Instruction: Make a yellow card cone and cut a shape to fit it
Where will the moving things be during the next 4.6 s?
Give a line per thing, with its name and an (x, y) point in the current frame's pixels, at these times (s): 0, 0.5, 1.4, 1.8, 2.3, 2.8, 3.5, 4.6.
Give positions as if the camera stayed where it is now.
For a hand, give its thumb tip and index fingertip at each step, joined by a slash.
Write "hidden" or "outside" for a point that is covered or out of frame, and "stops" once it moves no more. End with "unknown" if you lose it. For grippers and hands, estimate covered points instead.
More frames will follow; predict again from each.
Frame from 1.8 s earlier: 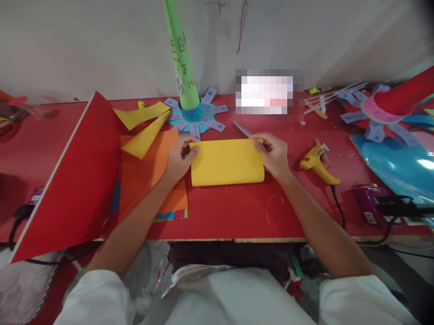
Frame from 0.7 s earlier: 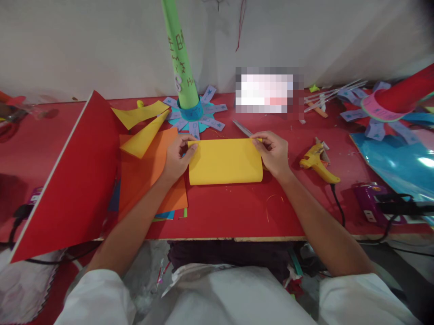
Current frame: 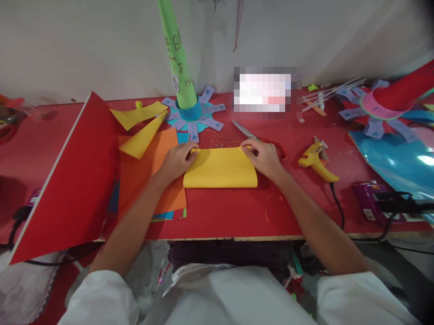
left hand: (194, 153)/(197, 149) (195, 154)/(197, 152) (196, 154)/(201, 153) (195, 154)/(203, 152) (197, 155)/(206, 159) (211, 170)/(215, 168) (216, 187)/(215, 171) (212, 184)/(214, 175)
right hand: (243, 148)/(240, 149) (242, 152)/(238, 152) (241, 154)/(238, 152) (240, 154)/(238, 152) (240, 154)/(238, 151) (240, 154)/(238, 151) (242, 154)/(238, 149) (215, 212)/(217, 189)

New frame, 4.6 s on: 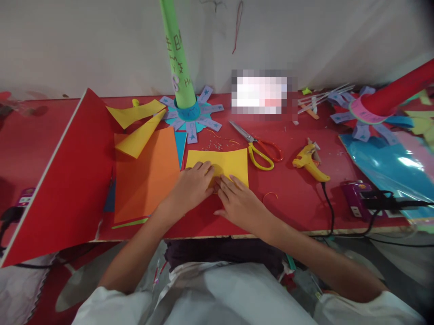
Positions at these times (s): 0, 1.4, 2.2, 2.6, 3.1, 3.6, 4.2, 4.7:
thin yellow card sliver: (267, 194) (267, 194) (267, 194) (267, 194) (261, 197) (257, 199) (234, 142) (234, 142)
left hand: (211, 184)/(213, 174) (212, 215)/(211, 195) (215, 205)/(217, 189) stops
right hand: (214, 211)/(216, 188) (242, 221)/(238, 195) (242, 197)/(234, 183) (223, 215)/(219, 187) (255, 197)/(245, 189) (266, 194)/(265, 200) (232, 122)/(228, 119) (229, 207)/(218, 187)

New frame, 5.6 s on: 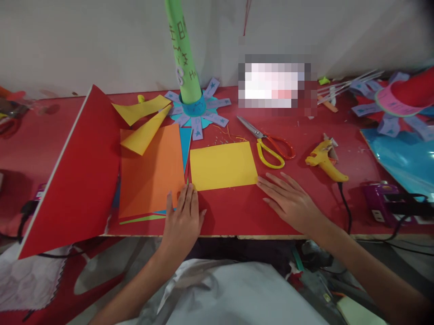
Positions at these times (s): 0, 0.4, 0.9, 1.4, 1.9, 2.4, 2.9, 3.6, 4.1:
left hand: (201, 208)/(198, 188) (200, 202)/(198, 188) (224, 195)/(227, 185) (216, 209)/(215, 187) (199, 212)/(200, 197) (216, 202)/(220, 189) (221, 201)/(226, 187) stops
right hand: (265, 197)/(253, 181) (263, 191)/(253, 186) (229, 180)/(218, 173) (217, 187)/(212, 165) (218, 186)/(211, 165) (222, 180)/(211, 166) (229, 180)/(217, 169) (251, 179)/(236, 168) (329, 170)/(327, 161)

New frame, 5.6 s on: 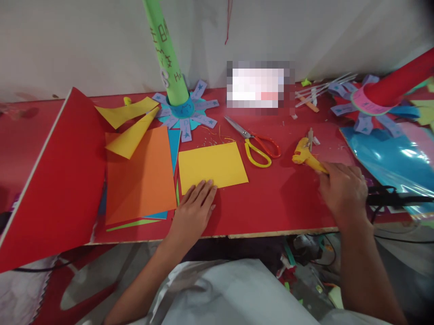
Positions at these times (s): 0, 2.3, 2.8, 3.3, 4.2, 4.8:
yellow card sheet: (213, 166) (224, 132) (212, 62) (213, 78) (216, 141) (227, 134)
scissors with red and yellow handles: (248, 135) hidden (250, 133) (257, 130) (269, 129) (299, 119)
left hand: (210, 203)/(217, 187) (197, 137)/(202, 127) (185, 86)/(186, 77) (183, 83)/(184, 83) (202, 126)/(200, 126) (184, 140)/(201, 129)

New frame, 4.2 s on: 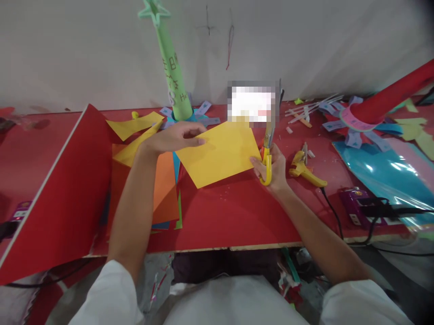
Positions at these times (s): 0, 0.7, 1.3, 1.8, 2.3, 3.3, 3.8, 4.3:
yellow card sheet: (219, 153) (229, 148) (239, 127) (235, 128) (234, 130) (248, 141) (246, 138) (248, 136)
scissors with red and yellow handles: (268, 144) (293, 136) (285, 138) (285, 139) (283, 140) hidden (278, 142) (278, 141)
left hand: (207, 141)/(205, 140) (190, 153)/(205, 142) (211, 110)/(210, 113) (208, 108)/(206, 106) (219, 122)/(214, 117) (248, 139)/(243, 116) (259, 149)/(239, 106) (252, 137)/(241, 113)
right hand: (246, 158)/(263, 155) (263, 149)/(278, 151) (260, 150)/(275, 150) stops

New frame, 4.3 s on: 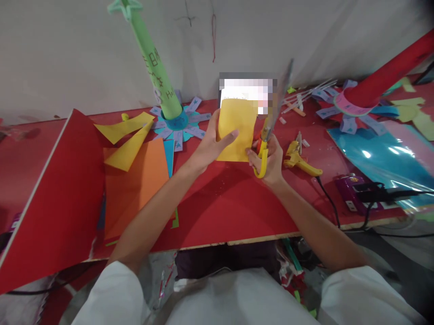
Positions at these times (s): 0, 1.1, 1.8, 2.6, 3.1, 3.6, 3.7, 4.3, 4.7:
yellow card sheet: (237, 130) (234, 126) (239, 124) (242, 122) (245, 127) (240, 130) (234, 122) (224, 105) (222, 98)
left hand: (239, 131)/(228, 107) (236, 131)/(222, 108) (235, 146)/(229, 118) (231, 147)/(230, 125) (234, 152)/(236, 140) unknown
right hand: (242, 149)/(257, 148) (243, 149)/(256, 150) (245, 146)/(258, 149) (250, 143)/(264, 150) (248, 144)/(263, 149) (245, 146)/(259, 150) (247, 146)/(260, 150) (248, 146)/(261, 149) (245, 149)/(257, 152)

